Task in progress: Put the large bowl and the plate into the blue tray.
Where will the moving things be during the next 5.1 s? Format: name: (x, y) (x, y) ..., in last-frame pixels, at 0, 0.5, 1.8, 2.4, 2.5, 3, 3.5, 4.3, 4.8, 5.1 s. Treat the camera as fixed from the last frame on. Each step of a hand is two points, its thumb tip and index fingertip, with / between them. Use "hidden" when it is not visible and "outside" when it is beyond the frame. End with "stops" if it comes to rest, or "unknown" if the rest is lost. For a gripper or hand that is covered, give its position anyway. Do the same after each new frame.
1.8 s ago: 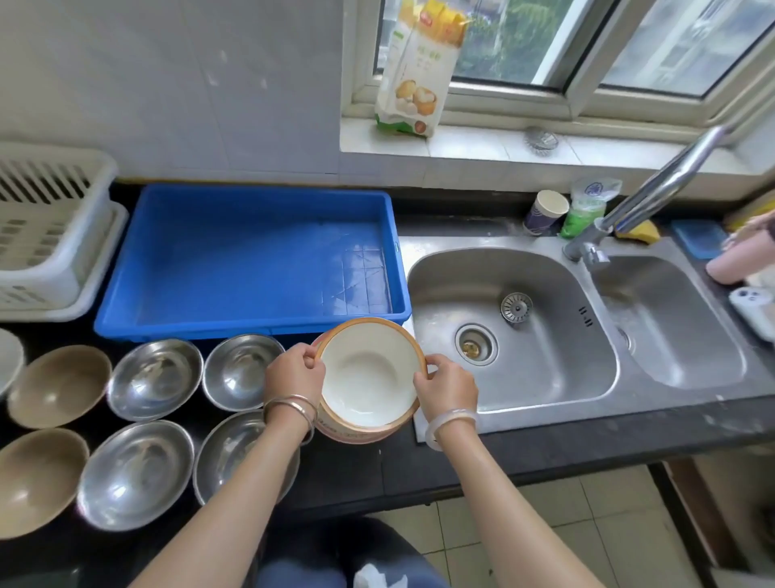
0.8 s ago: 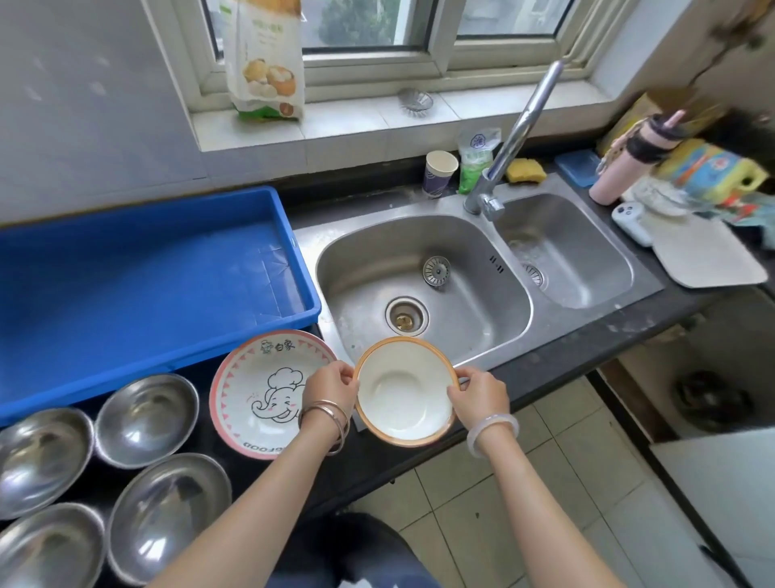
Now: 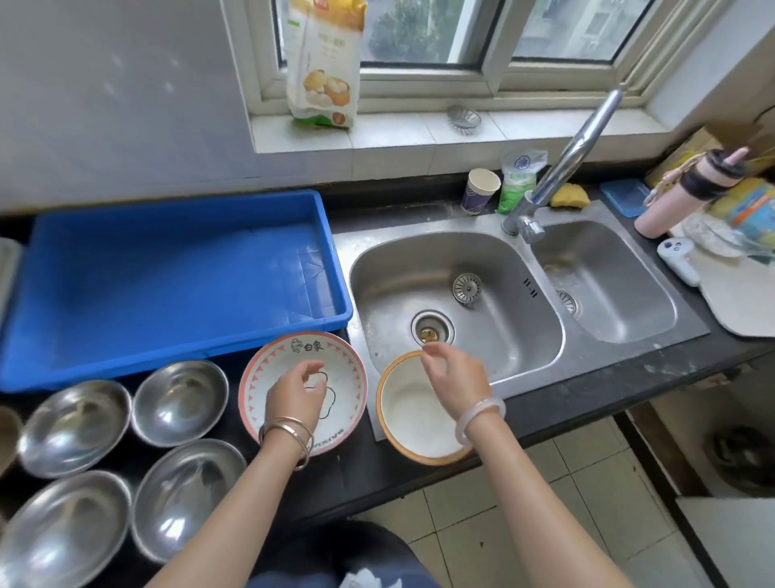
large orange-rimmed bowl: (425, 409) (425, 409) hidden hidden hidden hidden hidden (422, 406) (420, 396) (356, 332)
pink-rimmed elephant plate: (303, 393) (305, 394) (133, 281) (124, 281) (119, 278) (101, 259) (94, 256) (101, 264) stops
left hand: (321, 376)/(320, 360) (263, 408)/(258, 393) (82, 312)/(84, 283) (93, 318)/(92, 306) (93, 314)/(92, 307) (80, 297)/(85, 291) (95, 303)/(100, 297) (384, 387)/(377, 371) (380, 394)/(385, 376) (309, 327)/(309, 323)
right hand: (424, 355)/(421, 346) (338, 357)/(342, 346) (201, 272)/(204, 264) (181, 280)/(182, 276) (175, 280)/(181, 274) (159, 268)/(167, 262) (152, 263)/(158, 262) (433, 363)/(430, 348) (465, 380)/(460, 366) (408, 319)/(405, 313)

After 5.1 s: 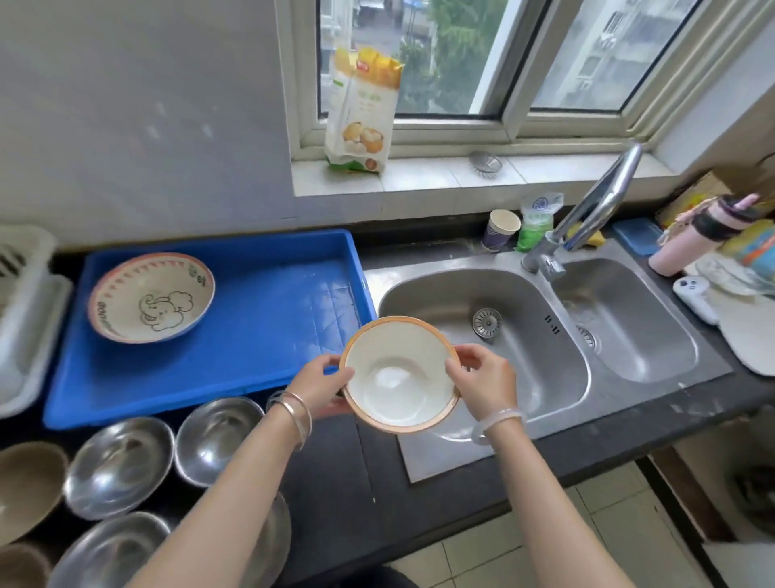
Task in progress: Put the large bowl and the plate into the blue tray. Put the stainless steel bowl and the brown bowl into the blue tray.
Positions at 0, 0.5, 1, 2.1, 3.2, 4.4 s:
large orange-rimmed bowl: (400, 373) (209, 293) (150, 285) stops
stainless steel bowl: (219, 441) (219, 441) (219, 441) (219, 441) (243, 431) (258, 462)
stainless steel bowl: (258, 542) (258, 542) (258, 542) (258, 542) (259, 519) (268, 468)
left hand: (353, 367)/(351, 363) (159, 315)/(155, 306) (100, 306)/(104, 298) (147, 383)/(149, 376) (208, 507)/(209, 499) (223, 484)/(224, 467)
right hand: (447, 361)/(445, 354) (262, 280)/(260, 276) (197, 268)/(191, 267) (229, 308)/(213, 315) (293, 427)/(285, 431) (296, 443)/(294, 442)

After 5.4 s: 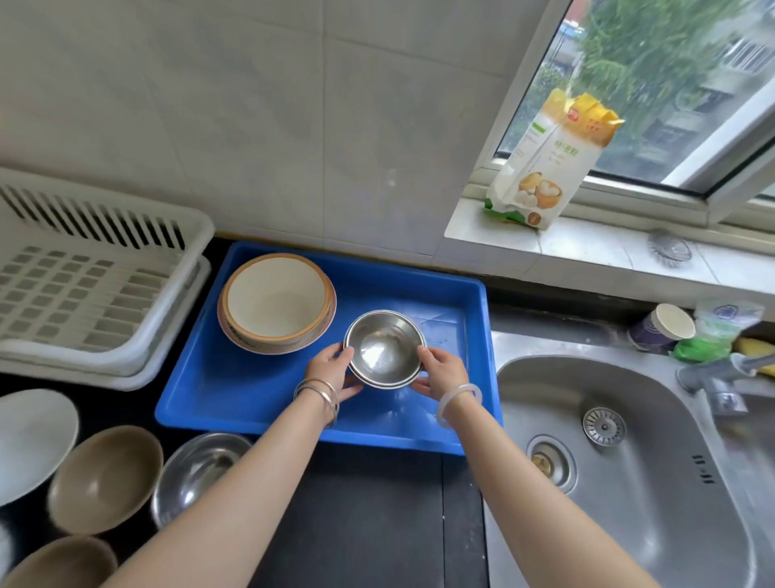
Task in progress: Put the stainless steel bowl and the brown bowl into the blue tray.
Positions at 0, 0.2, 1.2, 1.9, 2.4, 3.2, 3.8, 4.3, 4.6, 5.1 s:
stainless steel bowl: (385, 348) (381, 338) (372, 301) stops
stainless steel bowl: (385, 354) (381, 344) (372, 308) stops
stainless steel bowl: (197, 478) (197, 478) (197, 478) (197, 478) (209, 484) (261, 495) (264, 521) (271, 476) (332, 367) (380, 290)
stainless steel bowl: outside outside outside outside outside (249, 546) (266, 526) (272, 481) (332, 371) (381, 295)
left hand: (352, 348)/(350, 342) (351, 342)/(349, 333) (350, 318)/(350, 316) (283, 433)/(279, 409) (160, 570)/(173, 536) (206, 526)/(205, 513) (215, 541)/(218, 520) (216, 486)/(221, 473) (283, 375)/(288, 368) (347, 298)/(349, 289)
right hand: (418, 348)/(412, 351) (412, 340)/(409, 343) (403, 313)/(398, 312) (372, 396)/(359, 404) (250, 479)/(254, 472) (317, 479)/(300, 487) (307, 499)/(307, 493) (316, 457)/(307, 449) (373, 356)/(365, 349) (414, 290)/(403, 291)

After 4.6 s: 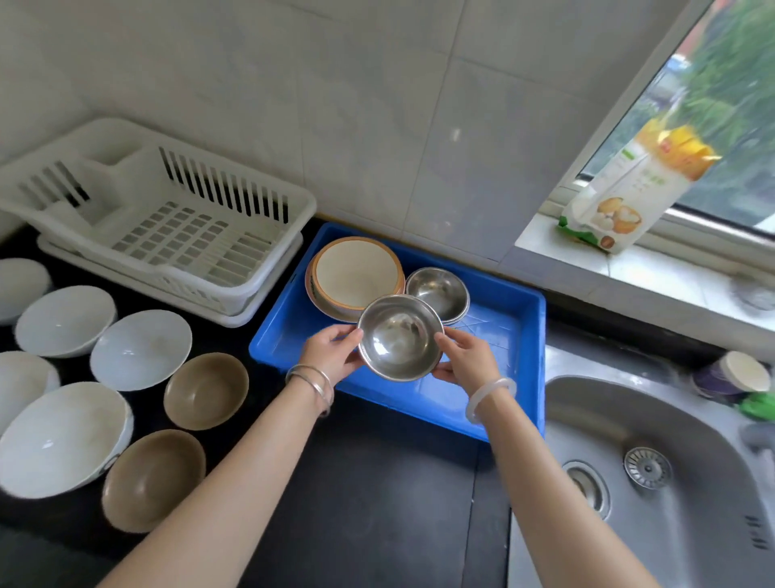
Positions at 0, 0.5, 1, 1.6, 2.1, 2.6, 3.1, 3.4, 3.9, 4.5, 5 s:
stainless steel bowl: (400, 337) (447, 284) (442, 289) stops
stainless steel bowl: (400, 341) (448, 287) (442, 292) stops
brown bowl: (206, 390) (206, 390) (206, 390) (206, 390) (206, 390) (206, 390) (213, 383) (211, 436) (207, 462) (343, 366) (490, 353)
brown bowl: (153, 480) (153, 480) (153, 480) (153, 480) (153, 480) (153, 480) (184, 466) (211, 471) (219, 462) (347, 367) (487, 357)
left hand: (361, 333)/(364, 330) (418, 284)/(420, 278) (417, 292)/(410, 275) (426, 300)/(414, 277) (353, 358)/(355, 347) (176, 496)/(149, 471) (146, 514)/(123, 477) (149, 489)/(159, 464) (169, 493)/(172, 472) (307, 374)/(311, 368) (459, 360)/(460, 354)
right hand: (437, 335)/(429, 329) (479, 288)/(468, 289) (474, 297)/(461, 299) (472, 300)/(474, 292) (407, 349)/(395, 354) (250, 399)/(256, 387) (255, 386)/(247, 382) (254, 420)/(248, 418) (243, 445)/(250, 425) (382, 366)/(373, 355) (504, 382)/(501, 366)

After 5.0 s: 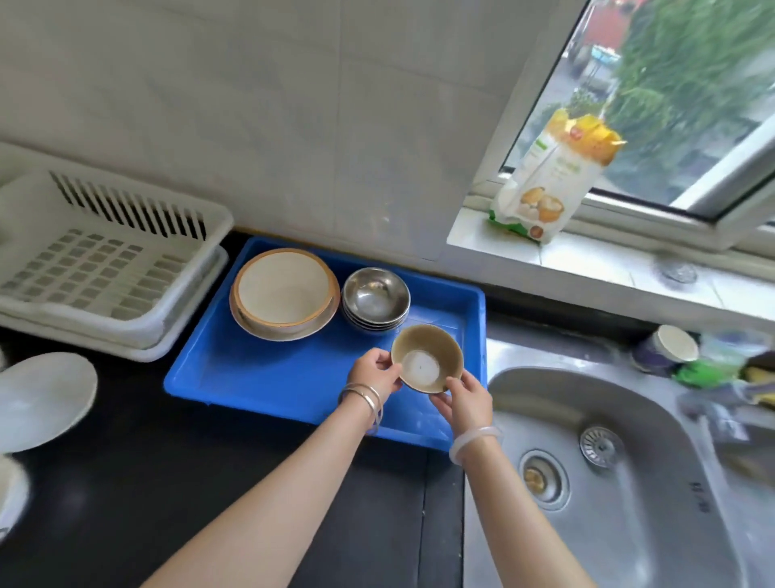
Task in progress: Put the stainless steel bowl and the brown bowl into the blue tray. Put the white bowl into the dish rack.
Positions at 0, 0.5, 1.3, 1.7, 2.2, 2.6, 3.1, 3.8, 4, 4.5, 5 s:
brown bowl: (426, 358) (439, 327) (443, 313) stops
brown bowl: (426, 361) (437, 332) (442, 317) stops
white bowl: (44, 399) (44, 399) (44, 399) (44, 399) (44, 399) (44, 399) (57, 390) outside outside outside outside
white bowl: (11, 495) (11, 495) (11, 495) (11, 495) (11, 495) (11, 495) outside outside outside outside outside
left hand: (397, 368)/(398, 362) (414, 342)/(415, 332) (425, 331)/(426, 320) (411, 341)/(407, 330) (258, 403)/(261, 388) (0, 532)/outside outside outside outside outside outside
right hand: (444, 385)/(439, 369) (449, 357)/(445, 349) (449, 336)/(448, 329) (456, 344)/(462, 337) (323, 383)/(311, 385) (131, 423)/(135, 416) (102, 401)/(95, 389) outside outside (1, 485)/(6, 473) outside

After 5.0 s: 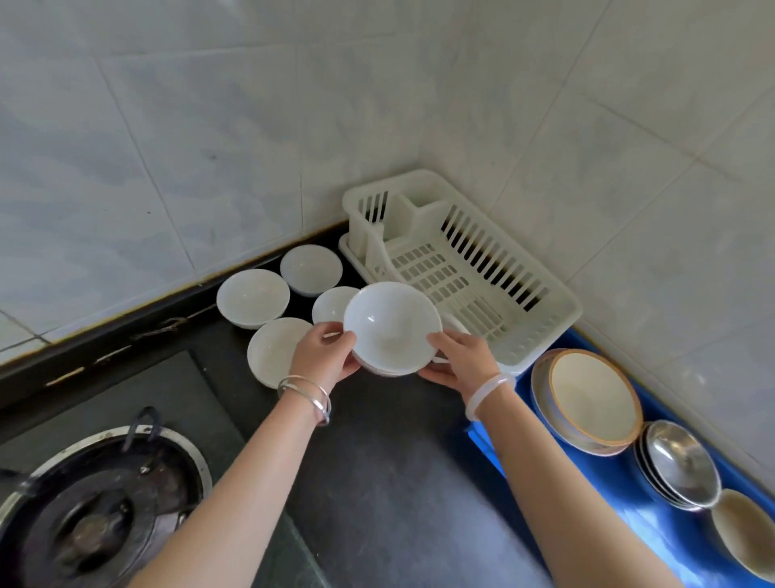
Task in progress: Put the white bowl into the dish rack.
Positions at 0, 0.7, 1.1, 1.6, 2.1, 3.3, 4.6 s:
white bowl: (391, 326) (446, 242) stops
white bowl: (391, 333) (445, 253) (438, 252) stops
white bowl: (335, 307) (335, 307) (335, 307) (335, 307) (335, 307) (328, 305) (321, 322)
white bowl: (279, 352) (279, 352) (279, 352) (279, 352) (279, 352) (287, 353) (322, 330)
left hand: (352, 333)/(351, 324) (417, 247)/(420, 245) (413, 248)/(415, 246) (419, 244)/(426, 245) (411, 245)/(410, 243) (265, 378)/(254, 352) (290, 340)/(293, 320)
right hand: (427, 337)/(422, 332) (466, 255)/(466, 260) (460, 255)/(459, 259) (467, 249)/(462, 255) (463, 239)/(453, 243) (361, 319)/(351, 314) (350, 316)/(346, 303)

